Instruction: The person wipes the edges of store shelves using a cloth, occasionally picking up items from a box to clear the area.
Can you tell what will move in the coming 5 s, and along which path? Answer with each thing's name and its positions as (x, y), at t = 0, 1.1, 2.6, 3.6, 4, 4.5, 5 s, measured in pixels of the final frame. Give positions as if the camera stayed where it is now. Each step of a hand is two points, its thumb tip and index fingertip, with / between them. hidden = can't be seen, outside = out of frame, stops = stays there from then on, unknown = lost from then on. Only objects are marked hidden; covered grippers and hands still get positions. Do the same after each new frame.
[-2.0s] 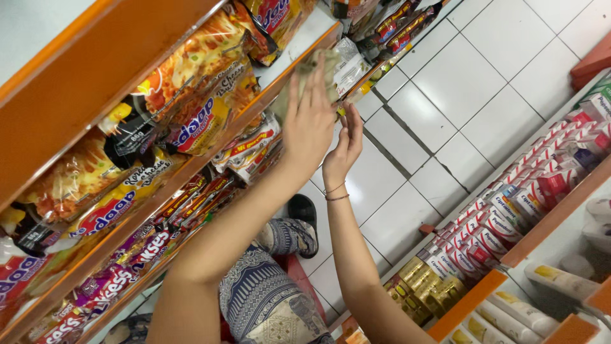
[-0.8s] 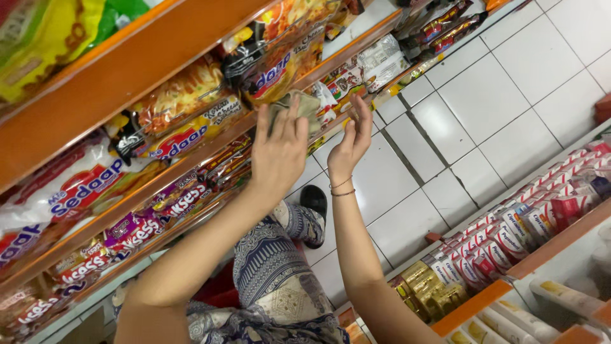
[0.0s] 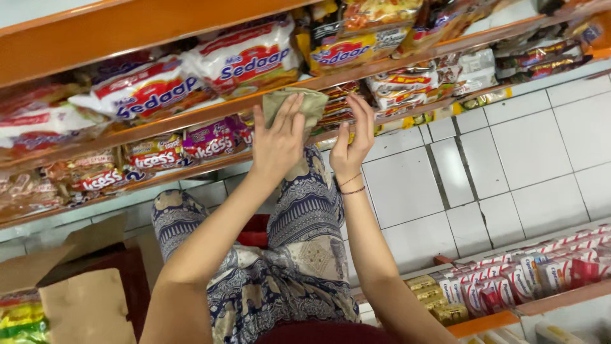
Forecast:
olive green cloth: (294, 107) (54, 179) outside (14, 328) stops
black and white checkered cloth: hidden outside outside outside outside outside (61, 265)
left hand: (298, 126)/(296, 118) (70, 183)/(20, 179) outside outside outside outside outside
right hand: (345, 121)/(348, 97) (142, 185)/(126, 171) outside outside outside outside (34, 254)/(45, 258)

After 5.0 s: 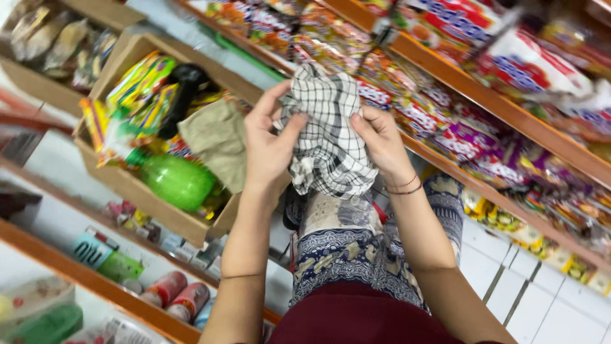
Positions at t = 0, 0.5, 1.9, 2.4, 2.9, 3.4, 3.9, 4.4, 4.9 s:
black and white checkered cloth: (327, 132) (422, 117) outside (596, 23) outside outside outside outside outside
left hand: (309, 116)/(300, 80) (440, 182)/(471, 125) outside outside outside (591, 2)/outside outside outside outside
right hand: (354, 119)/(346, 124) (480, 113)/(470, 111) outside outside outside outside outside outside outside

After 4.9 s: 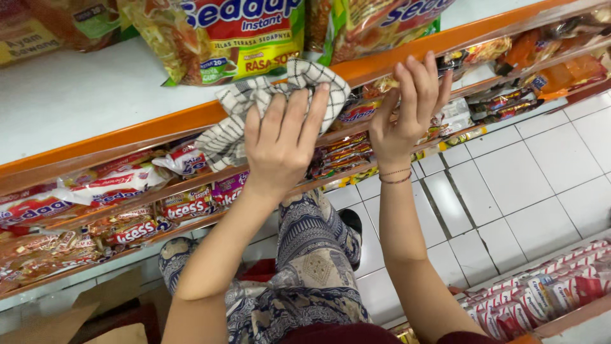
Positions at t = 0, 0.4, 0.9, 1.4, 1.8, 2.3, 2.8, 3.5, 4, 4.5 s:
black and white checkered cloth: (272, 110) (264, 121) (309, 110) (382, 102) (419, 89) (419, 75) (448, 57) (444, 60) (451, 58) (362, 150)
left hand: (310, 117)/(318, 89) (292, 133)/(301, 113) (344, 108)/(350, 80) (431, 86)/(441, 54) (478, 77)/(483, 48) (451, 96)/(483, 51) (494, 84)/(499, 59) (491, 95)/(483, 75) (506, 72)/(502, 52) (396, 185)/(399, 171)
right hand: (398, 88)/(398, 65) (395, 96)/(387, 79) (401, 105)/(392, 86) (459, 111)/(475, 85) (431, 113)/(454, 96) (440, 114)/(446, 100) (396, 134)/(416, 116) (465, 123)/(476, 108) (467, 122)/(482, 106) (455, 124)/(461, 109)

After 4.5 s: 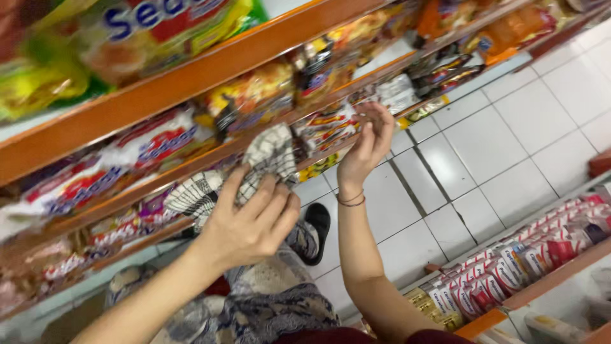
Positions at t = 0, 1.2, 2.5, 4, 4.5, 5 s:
black and white checkered cloth: (239, 177) (127, 246) (20, 301) (73, 265) (7, 309) outside
left hand: (286, 210)/(287, 193) (147, 244)/(134, 221) outside (94, 263)/(83, 246) (20, 301)/(4, 290) (6, 312)/outside
right hand: (368, 123)/(372, 106) (208, 215)/(189, 190) (142, 245)/(113, 227) (148, 246)/(125, 236) (148, 246)/(117, 236) (141, 249)/(111, 240)

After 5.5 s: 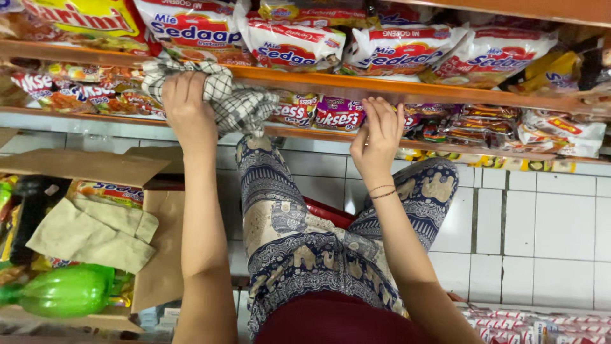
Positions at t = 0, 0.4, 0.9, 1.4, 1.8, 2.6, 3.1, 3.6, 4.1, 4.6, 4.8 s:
black and white checkered cloth: (212, 96) (238, 114) (295, 98) (360, 98) (445, 109) (538, 126) (574, 136) (603, 144) outside (597, 136) (599, 136)
left hand: (198, 95)/(201, 70) (241, 134)/(195, 128) (310, 109)/(320, 86) (379, 103)/(390, 86) (459, 119)/(479, 102) (562, 130)/(580, 115) (594, 149)/outside outside outside (594, 156)/outside (598, 159)/outside
right hand: (367, 127)/(365, 102) (364, 127)/(363, 103) (368, 129)/(365, 103) (427, 141)/(438, 119) (477, 158)/(500, 139) (526, 158)/(545, 148) (546, 172)/(553, 157) (585, 185)/(579, 167) (591, 184)/(594, 180) (602, 194)/(600, 172) (600, 196)/(599, 175)

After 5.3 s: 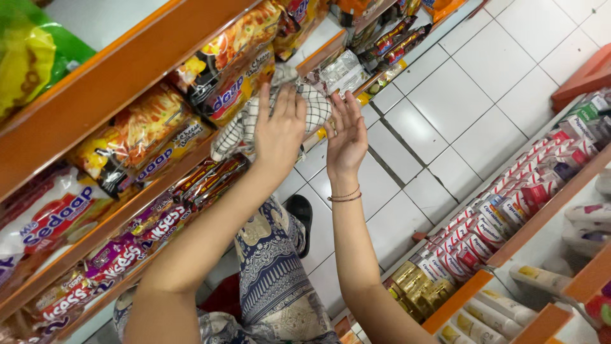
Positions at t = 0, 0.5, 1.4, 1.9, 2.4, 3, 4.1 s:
black and white checkered cloth: (272, 113) (231, 144) (114, 250) outside outside outside outside
left hand: (298, 115)/(296, 95) (257, 156)/(256, 116) (141, 246)/(135, 224) outside outside outside outside
right hand: (362, 115)/(347, 93) (311, 140)/(302, 117) (175, 237)/(167, 205) outside/(43, 323) outside outside outside

